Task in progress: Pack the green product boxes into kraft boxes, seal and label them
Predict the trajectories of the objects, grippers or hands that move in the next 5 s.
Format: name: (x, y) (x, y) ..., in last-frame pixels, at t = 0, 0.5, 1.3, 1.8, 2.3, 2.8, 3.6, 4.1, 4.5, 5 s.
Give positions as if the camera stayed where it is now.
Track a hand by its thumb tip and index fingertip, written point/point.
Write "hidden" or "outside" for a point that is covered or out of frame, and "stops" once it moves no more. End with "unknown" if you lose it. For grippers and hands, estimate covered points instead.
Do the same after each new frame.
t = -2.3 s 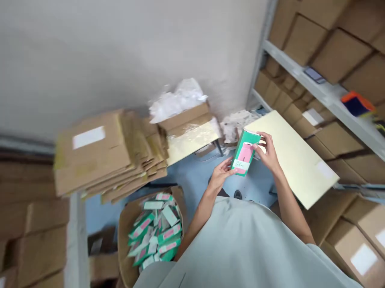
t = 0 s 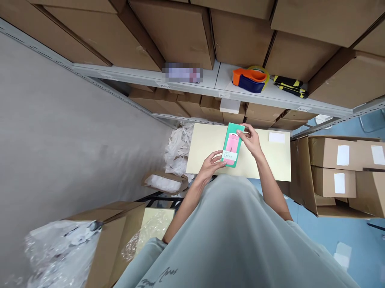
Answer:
green product box with pink bottle picture: (232, 145) (218, 144) (217, 144) (219, 146) (216, 148) (221, 147) (220, 148) (220, 147) (221, 148) (225, 148)
left hand: (227, 162)/(224, 152) (207, 161)/(213, 154) (211, 161)/(211, 152) (210, 160)/(213, 149) (211, 162)/(212, 153) (213, 162)/(213, 153) (208, 160)/(214, 156) (215, 162)/(213, 154) (210, 161)/(214, 156) (220, 162)/(216, 153)
right hand: (236, 130)/(239, 126) (226, 130)/(227, 121) (223, 130)/(227, 122) (220, 131)/(226, 126) (221, 133)/(226, 128) (223, 130)/(228, 129) (226, 136)/(227, 128) (223, 135)/(228, 129) (228, 135)/(229, 127) (226, 135)/(230, 130)

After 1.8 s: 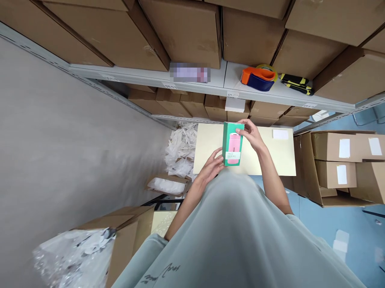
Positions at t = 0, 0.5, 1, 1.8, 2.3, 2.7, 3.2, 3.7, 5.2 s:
green product box with pink bottle picture: (233, 144) (229, 146) (234, 145) (234, 146) (233, 145) (234, 146) (237, 146) (244, 146) (241, 147)
left hand: (225, 158)/(224, 148) (225, 160)/(223, 152) (228, 160)/(225, 151) (222, 158)/(225, 154) (229, 160)/(224, 153) (224, 159)/(226, 155) (234, 160)/(228, 151) (235, 158)/(234, 150) (226, 146)/(229, 150)
right hand: (235, 130)/(238, 124) (236, 132)/(238, 127) (237, 129)/(239, 127) (241, 134)/(239, 126) (237, 133)/(239, 127) (242, 133)/(240, 125) (240, 133)/(241, 128) (251, 132)/(249, 128) (244, 155)/(243, 144)

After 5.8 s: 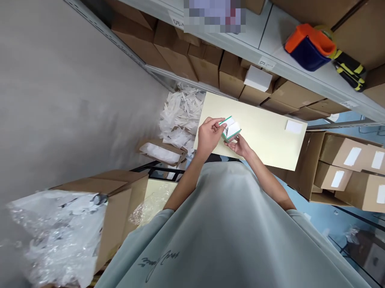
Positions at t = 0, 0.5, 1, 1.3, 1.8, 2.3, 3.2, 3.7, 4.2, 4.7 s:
green product box with pink bottle picture: (230, 130) (213, 109) stops
left hand: (226, 124)/(225, 120) (203, 121)/(201, 117) (209, 122)/(204, 121) (198, 127)/(195, 128) (156, 206)/(162, 205) outside/(132, 282) outside outside outside outside
right hand: (235, 133)/(231, 136) (221, 97)/(224, 99) (214, 95)/(219, 94) (210, 109)/(213, 101) (167, 190)/(167, 183) (106, 279)/(117, 262) outside outside outside outside

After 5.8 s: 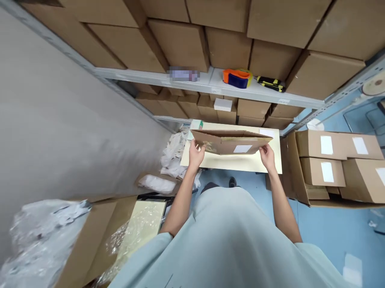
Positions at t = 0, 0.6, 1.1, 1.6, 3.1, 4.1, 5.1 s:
orange and blue tape dispenser: (237, 78) (237, 78) (237, 78) (237, 78) (237, 78) (237, 98) (256, 94)
left hand: (205, 144)/(201, 139) (223, 148)/(218, 138) (216, 136)/(219, 129) (227, 134)/(218, 119) (224, 87)/(222, 83) (228, 103)/(231, 103) (202, 95)/(198, 98)
right hand: (259, 147)/(260, 148) (254, 142)/(257, 144) (246, 138)/(245, 140) (244, 138)/(248, 138) (233, 83)/(237, 76) (231, 104)/(236, 97) (247, 102)/(248, 89)

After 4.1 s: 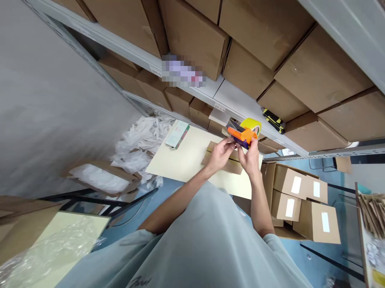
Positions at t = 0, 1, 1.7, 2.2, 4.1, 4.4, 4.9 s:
orange and blue tape dispenser: (243, 134) (264, 141) (240, 162) (231, 160) (255, 165) (266, 173) (254, 171)
left hand: (236, 146)/(237, 142) (217, 148)/(211, 150) (203, 150)/(194, 148) (202, 150)/(195, 150) unknown
right hand: (238, 145)/(245, 138) (255, 153)/(263, 144) (241, 172)/(243, 166) (234, 165)/(234, 163) (253, 168)/(259, 172) (266, 176)/(270, 178) (253, 175)/(255, 174)

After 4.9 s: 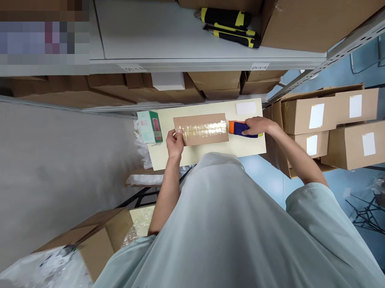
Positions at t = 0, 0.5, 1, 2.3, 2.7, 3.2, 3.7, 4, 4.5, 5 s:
kraft cardboard box with white label: (201, 130) (198, 135) (198, 135) (195, 136) (198, 131) (194, 132) (196, 140) (192, 138) (200, 140) (200, 143)
orange and blue tape dispenser: (244, 128) (235, 105) (136, 19) (147, 27) stops
left hand: (180, 129)/(179, 131) (177, 123)/(167, 113) (150, 79)/(132, 31) (180, 135)/(181, 134) (186, 154)/(188, 144) (168, 134)/(173, 127) (167, 144)/(176, 141) (184, 144)/(185, 136) (184, 148)/(178, 135) (182, 150)/(169, 138)
right hand: (242, 135)/(246, 131) (233, 113)/(239, 106) (151, 43)/(151, 23) (218, 131)/(220, 125) (216, 150)/(220, 140) (217, 129)/(218, 132) (224, 139)/(223, 139) (207, 143)/(209, 138) (221, 145)/(223, 138) (224, 146)/(229, 137)

